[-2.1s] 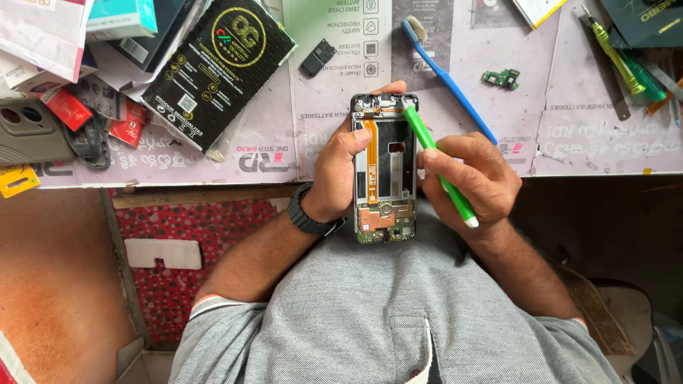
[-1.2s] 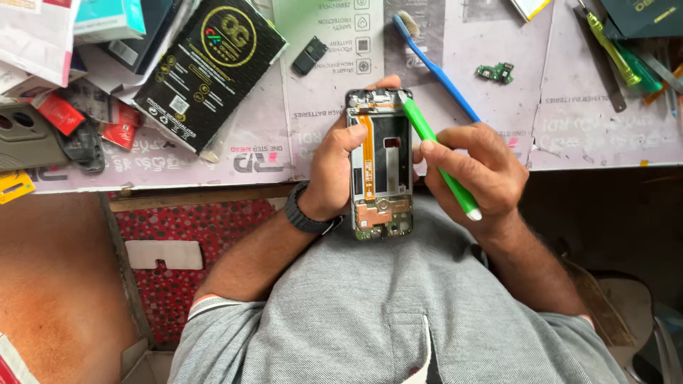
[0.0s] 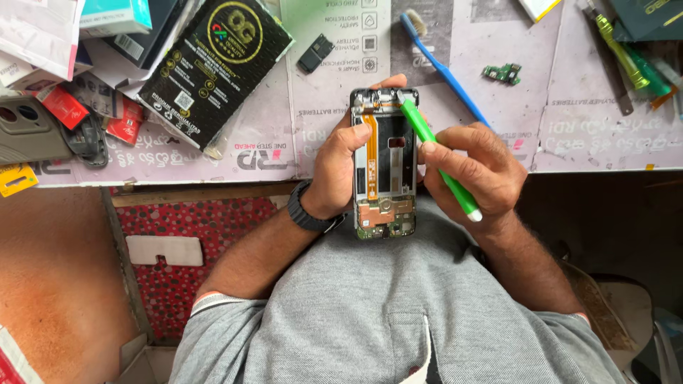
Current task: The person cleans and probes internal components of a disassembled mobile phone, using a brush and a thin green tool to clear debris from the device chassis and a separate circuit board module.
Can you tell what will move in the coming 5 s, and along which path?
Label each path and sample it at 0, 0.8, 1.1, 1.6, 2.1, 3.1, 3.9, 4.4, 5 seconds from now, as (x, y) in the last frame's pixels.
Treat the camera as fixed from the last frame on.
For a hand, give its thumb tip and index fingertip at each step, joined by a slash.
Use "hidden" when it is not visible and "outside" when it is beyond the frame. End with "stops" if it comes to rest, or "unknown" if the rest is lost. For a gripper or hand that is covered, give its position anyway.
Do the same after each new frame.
opened phone chassis: (384, 163) (399, 180) (400, 204) (409, 103) (366, 67) (408, 79) (405, 79) (438, 151) (438, 151)
thin green tool: (440, 159) (595, 89) stops
blue toothbrush: (445, 71) (445, 71) (445, 71) (445, 71) (440, 67) (568, 42) (568, 42) (576, 55) (563, 21)
small green circuit board: (502, 74) (502, 74) (502, 74) (502, 74) (502, 74) (499, 78) (472, 97) (512, 89) (522, 129)
left hand: (363, 131)/(400, 79) (370, 108)/(422, 116) (374, 80)/(445, 141) (336, 81)/(392, 90) (345, 79)/(349, 44) (385, 83)/(382, 43) (373, 85)/(353, 57) (460, 91)/(467, 77) (457, 83)/(457, 94)
right hand: (422, 151)/(425, 145) (531, 121)/(535, 103) (428, 112)/(410, 75) (493, 82)/(490, 56) (470, 105)/(486, 78) (496, 89)/(508, 70) (469, 95)/(474, 79) (532, 78)/(559, 66) (560, 42)/(567, 32)

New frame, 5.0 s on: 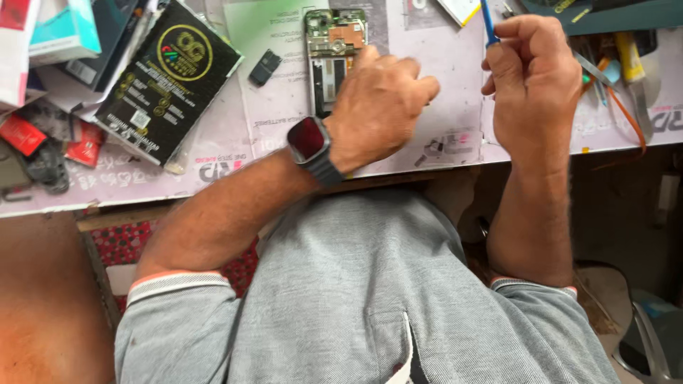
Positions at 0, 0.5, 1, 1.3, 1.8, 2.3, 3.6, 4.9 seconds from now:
blue toothbrush: (489, 27) (475, 34) outside outside outside (556, 54) (459, 107) (464, 96)
small green circuit board: (438, 115) (449, 146) (449, 146) (449, 146) (449, 146) (449, 146) (415, 98) (420, 92)
right hand: (496, 46)/(500, 36) outside outside outside outside (569, 19)/outside (482, 121)/(463, 106) (488, 113)/(471, 101)

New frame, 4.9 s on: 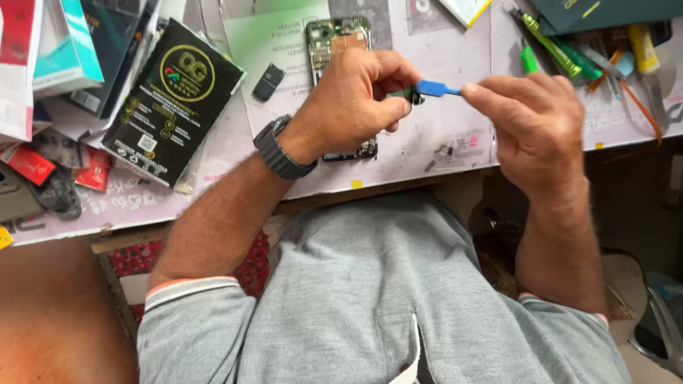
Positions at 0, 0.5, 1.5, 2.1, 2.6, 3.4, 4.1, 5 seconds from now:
blue toothbrush: (459, 92) (452, 97) (490, 75) (457, 94) (456, 87) (462, 90) (459, 94) (494, 83)
small green circuit board: (410, 96) (405, 94) (410, 90) (400, 84) (398, 77) (401, 80) (402, 92) (416, 85)
left hand: (408, 101)/(424, 89) (408, 100)/(423, 87) (415, 108)/(429, 88) (413, 99)/(423, 81) (412, 93)/(423, 74) (411, 95)/(423, 76) (411, 102)/(422, 85) (425, 101)/(435, 74)
right hand: (486, 104)/(468, 93) (484, 102)/(464, 92) (439, 98)/(454, 72) (467, 98)/(466, 73) (464, 94)/(468, 74) (468, 97)/(471, 79) (466, 99)/(465, 79) (442, 95)/(440, 95)

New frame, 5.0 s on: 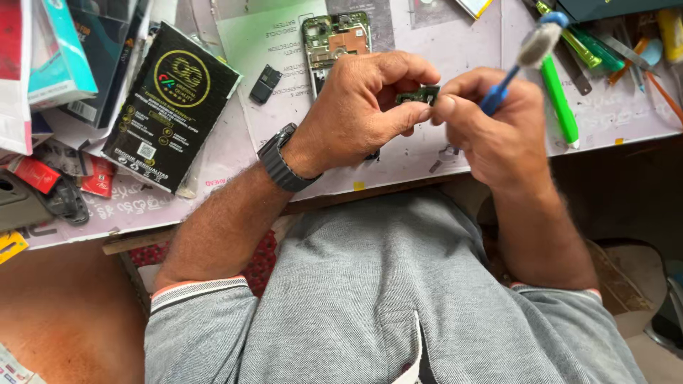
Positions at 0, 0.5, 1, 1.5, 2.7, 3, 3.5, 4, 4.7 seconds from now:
blue toothbrush: (503, 87) (514, 82) (507, 76) (523, 87) (491, 96) (486, 101) (479, 97) (471, 89) (468, 81)
small green circuit board: (418, 96) (435, 95) (435, 96) (434, 100) (426, 90) (425, 92) (412, 84) (433, 96) (425, 98)
left hand: (428, 109)/(439, 81) (416, 113)/(439, 75) (421, 109)/(441, 88) (424, 104)/(438, 88) (427, 101)/(428, 89) (427, 94)/(434, 86) (423, 91)/(427, 89) (421, 92)/(426, 86) (422, 94)/(427, 94)
right hand: (447, 101)/(446, 100) (467, 93)/(464, 105) (466, 90)/(464, 111) (464, 101)/(460, 110) (481, 121)/(484, 98) (487, 106)/(501, 86) (475, 101)/(493, 83) (475, 94)/(489, 74) (493, 76)/(489, 68)

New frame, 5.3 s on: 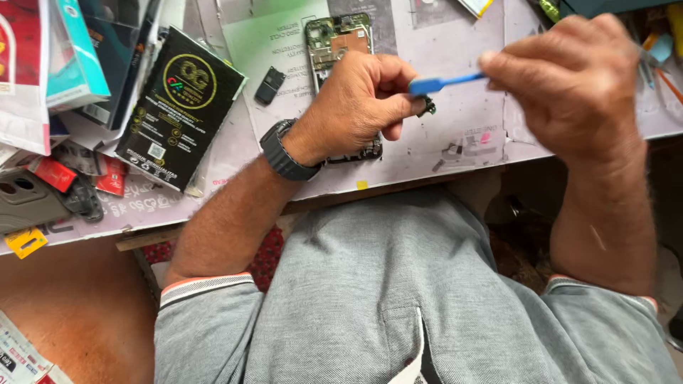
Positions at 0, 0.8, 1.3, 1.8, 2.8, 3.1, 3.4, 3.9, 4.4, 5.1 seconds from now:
blue toothbrush: (473, 77) (481, 69) (478, 86) (489, 68) (478, 84) (520, 83) (492, 105) (449, 103) (436, 111) (456, 101)
small green circuit board: (426, 105) (422, 97) (426, 102) (418, 92) (407, 72) (424, 70) (427, 74) (413, 61) (405, 65) (419, 54)
left hand: (424, 102)/(428, 102) (422, 100)/(427, 97) (423, 103)/(428, 100) (421, 94)/(425, 91) (411, 75)/(416, 78) (411, 81)/(417, 66) (410, 93)/(415, 76) (394, 83)/(402, 67) (392, 85)/(401, 70) (411, 75)/(405, 62)
right hand: (493, 78)/(492, 68) (490, 79)/(492, 64) (493, 92)/(495, 70) (491, 80)/(502, 64) (487, 92)/(497, 74) (505, 95)/(519, 71) (488, 122)/(502, 102) (462, 119)/(463, 102) (453, 125)/(455, 106) (466, 113)/(471, 98)

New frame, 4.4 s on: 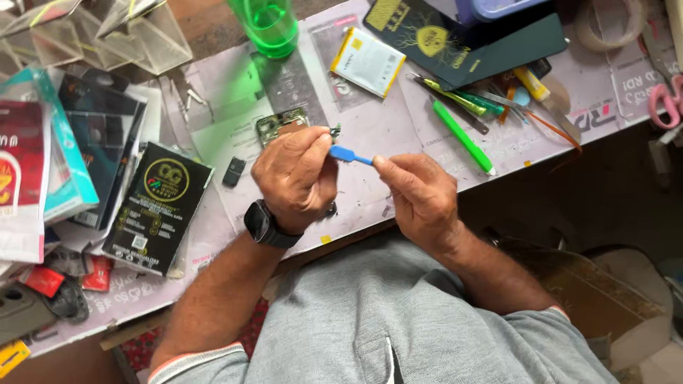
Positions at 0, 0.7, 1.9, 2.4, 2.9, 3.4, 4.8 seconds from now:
blue toothbrush: (368, 161) (382, 151) (374, 153) (381, 152) (382, 142) (379, 149) (386, 156)
small green circuit board: (334, 132) (340, 123) (336, 126) (346, 120) (332, 120) (334, 127) (346, 131)
left hand: (329, 148)/(329, 136) (341, 138)/(330, 130) (333, 141)/(329, 133) (338, 140)/(335, 129) (339, 135)/(327, 129) (337, 142)/(326, 136) (346, 146)/(337, 141)
right hand: (385, 170)/(380, 156) (392, 159)/(390, 148) (384, 165)/(381, 151) (395, 159)/(393, 152) (389, 153)/(388, 145) (389, 160)/(386, 152) (398, 165)/(396, 155)

